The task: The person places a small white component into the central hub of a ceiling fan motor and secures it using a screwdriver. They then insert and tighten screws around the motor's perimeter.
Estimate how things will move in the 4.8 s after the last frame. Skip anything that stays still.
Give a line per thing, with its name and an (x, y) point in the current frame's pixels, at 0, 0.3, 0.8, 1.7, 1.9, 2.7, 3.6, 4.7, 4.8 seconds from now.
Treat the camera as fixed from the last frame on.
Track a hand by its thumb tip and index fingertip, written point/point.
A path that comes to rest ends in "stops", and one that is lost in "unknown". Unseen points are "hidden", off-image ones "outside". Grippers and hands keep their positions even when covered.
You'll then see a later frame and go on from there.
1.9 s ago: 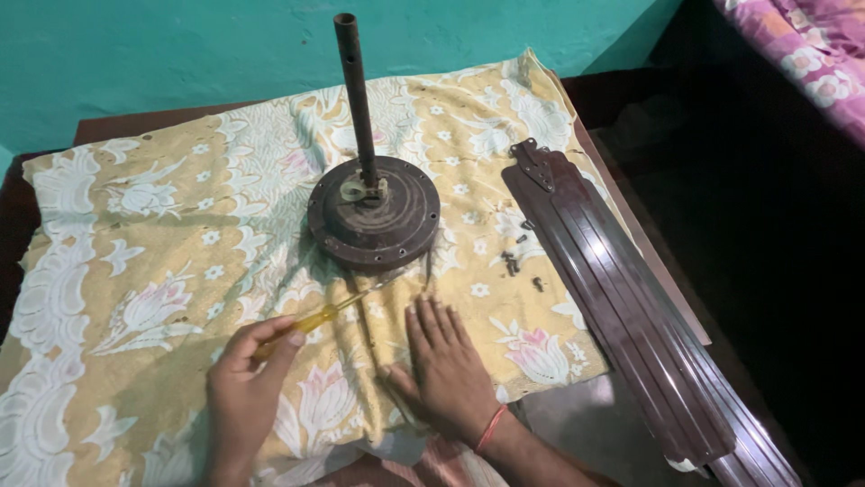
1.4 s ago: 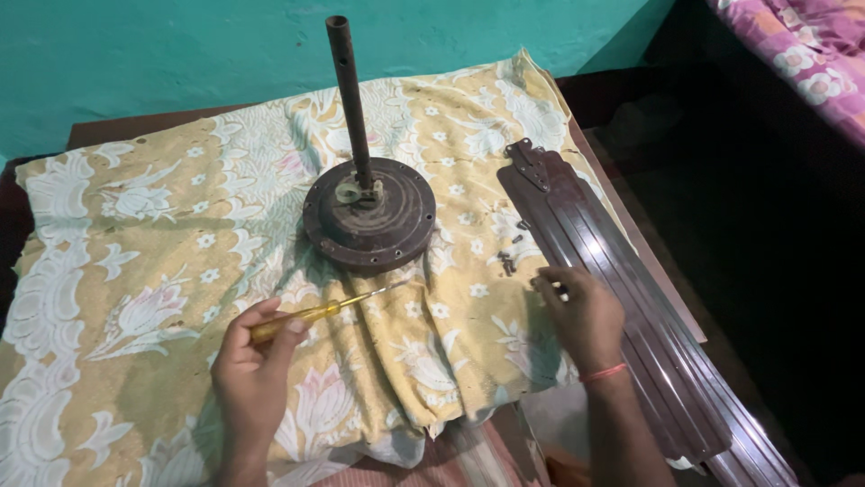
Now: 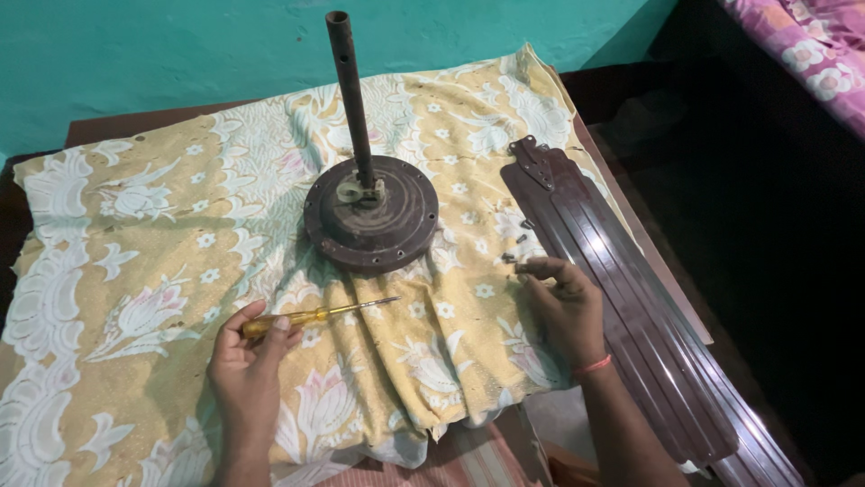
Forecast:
yellow-handled screwdriver: (318, 315) (317, 312) (321, 313) (319, 283) (342, 222) (412, 162) (440, 145) (431, 144) (429, 140)
small dark screw: (519, 271) (511, 259) (451, 197) (434, 211) stops
left hand: (282, 322)/(268, 307) (281, 320)/(266, 304) (284, 323)/(266, 305) (289, 302)/(243, 275) (318, 241)/(269, 210) (412, 164)/(398, 114) (458, 147)/(444, 103) (447, 139)/(439, 96) (449, 138)/(443, 93)
right hand: (524, 281)/(526, 264) (518, 271)/(518, 251) (456, 205)/(455, 195) (440, 224)/(435, 211) stops

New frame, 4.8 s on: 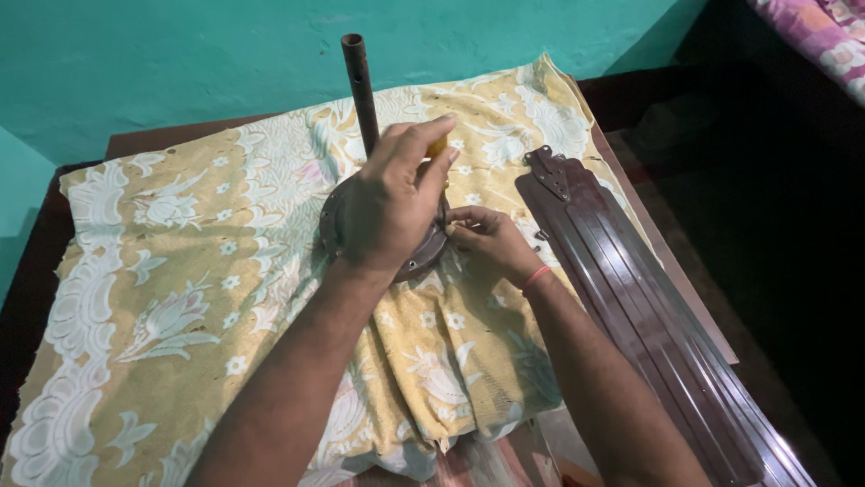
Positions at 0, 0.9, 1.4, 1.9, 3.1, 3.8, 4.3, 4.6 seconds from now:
left hand: (457, 157)/(451, 114) (464, 155)/(442, 111) (477, 159)/(464, 106) (461, 148)/(444, 97) (462, 153)/(450, 103) (466, 155)/(446, 103) (468, 128)/(445, 120) (455, 143)/(429, 147)
right hand: (452, 232)/(444, 222) (455, 232)/(444, 224) (449, 247)/(456, 214) (414, 285)/(449, 194) (424, 252)/(427, 218) (429, 248)/(431, 210) (427, 244)/(453, 202) (427, 246)/(452, 204)

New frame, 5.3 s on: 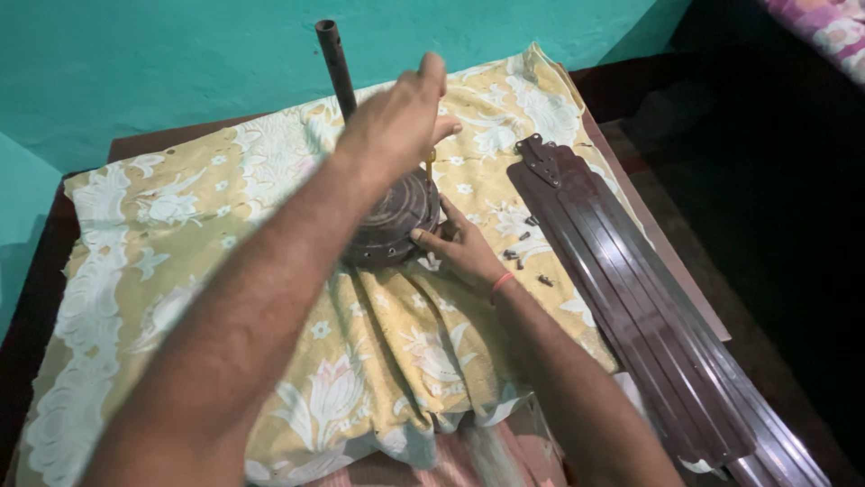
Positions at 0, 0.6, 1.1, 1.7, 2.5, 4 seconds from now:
yellow-handled screwdriver: (430, 146) (442, 134) (430, 134) (432, 134) (302, 269) (230, 278)
left hand: (464, 127)/(437, 78) (463, 121)/(461, 73) (452, 127)/(436, 73) (448, 133)/(446, 72) (319, 208)/(322, 228) (252, 263)/(246, 275)
right hand: (416, 234)/(436, 193) (419, 235)/(437, 192) (400, 258)/(438, 187) (406, 258)/(419, 200) (435, 206)/(426, 216) (465, 208)/(454, 196)

